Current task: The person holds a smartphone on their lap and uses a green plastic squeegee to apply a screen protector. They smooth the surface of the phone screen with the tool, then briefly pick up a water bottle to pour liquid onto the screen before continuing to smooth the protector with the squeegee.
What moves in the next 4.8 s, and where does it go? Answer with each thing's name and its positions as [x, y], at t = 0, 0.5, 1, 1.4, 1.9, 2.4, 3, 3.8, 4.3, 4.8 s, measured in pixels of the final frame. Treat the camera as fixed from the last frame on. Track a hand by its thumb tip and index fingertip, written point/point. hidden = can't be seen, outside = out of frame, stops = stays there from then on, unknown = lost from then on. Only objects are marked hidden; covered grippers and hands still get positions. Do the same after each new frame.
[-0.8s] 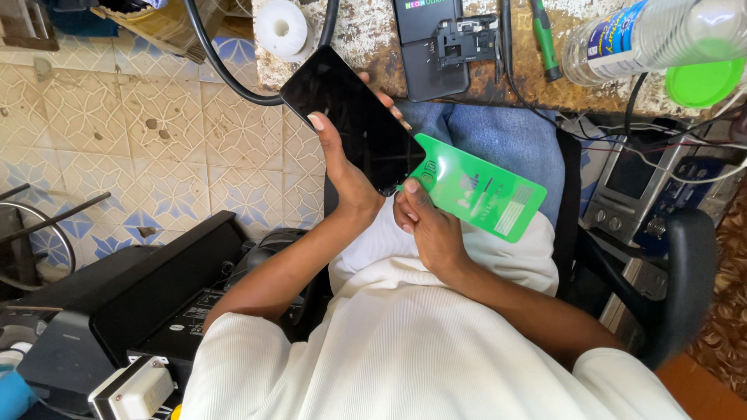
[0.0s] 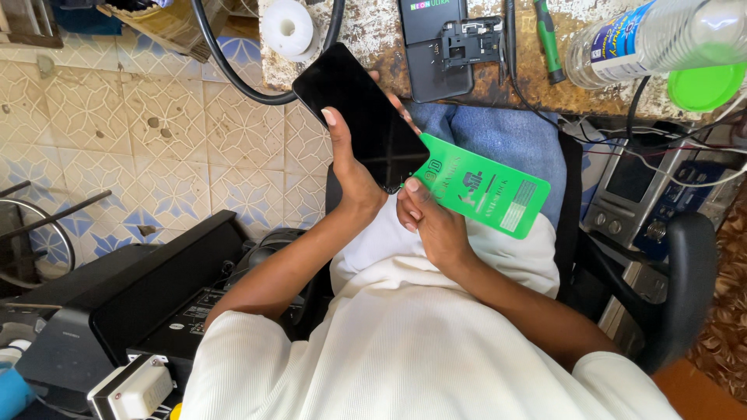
black smartphone: [360, 117] [367, 117] [347, 117] [361, 132] [355, 135] [401, 133] [429, 169] [401, 106] [405, 119] [403, 115]
green screen protector backing card: [479, 184] [480, 182] [496, 196] [482, 252] [454, 261] [536, 192] [594, 142] [580, 159] [588, 167] [597, 171]
left hand: [328, 119]/[374, 82] [344, 129]/[379, 82] [305, 114]/[368, 85] [313, 114]/[383, 103] [315, 122]/[382, 104] [376, 103]/[435, 124] [415, 127]/[452, 174] [397, 149]/[411, 123] [396, 165]/[413, 133] [401, 159]/[416, 135]
right hand: [413, 185]/[404, 206] [419, 187]/[409, 207] [426, 192]/[437, 229] [423, 209]/[430, 205] [413, 237]/[416, 215] [450, 185]/[454, 178] [487, 150]/[494, 139] [480, 171]/[499, 146] [482, 186]/[517, 152] [483, 191]/[529, 157]

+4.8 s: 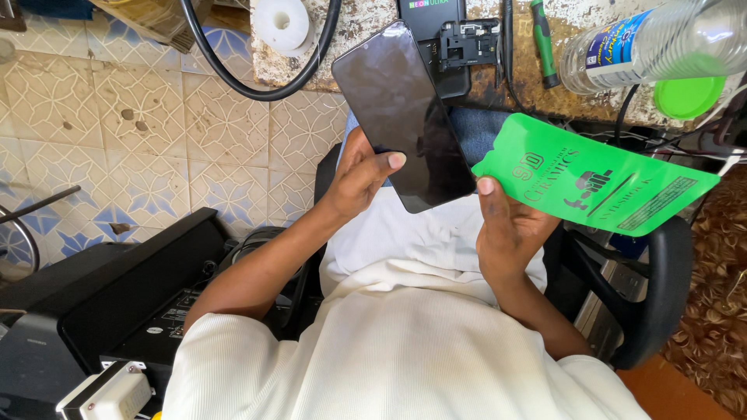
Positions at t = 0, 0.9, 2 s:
black smartphone: [404, 117] [403, 119] [373, 114]
green screen protector backing card: [593, 177] [595, 182] [556, 195]
left hand: [401, 161]/[417, 138] [399, 170]/[406, 168] [393, 166]/[409, 128]
right hand: [480, 195]/[527, 162] [481, 194]/[531, 161] [450, 184]/[470, 164]

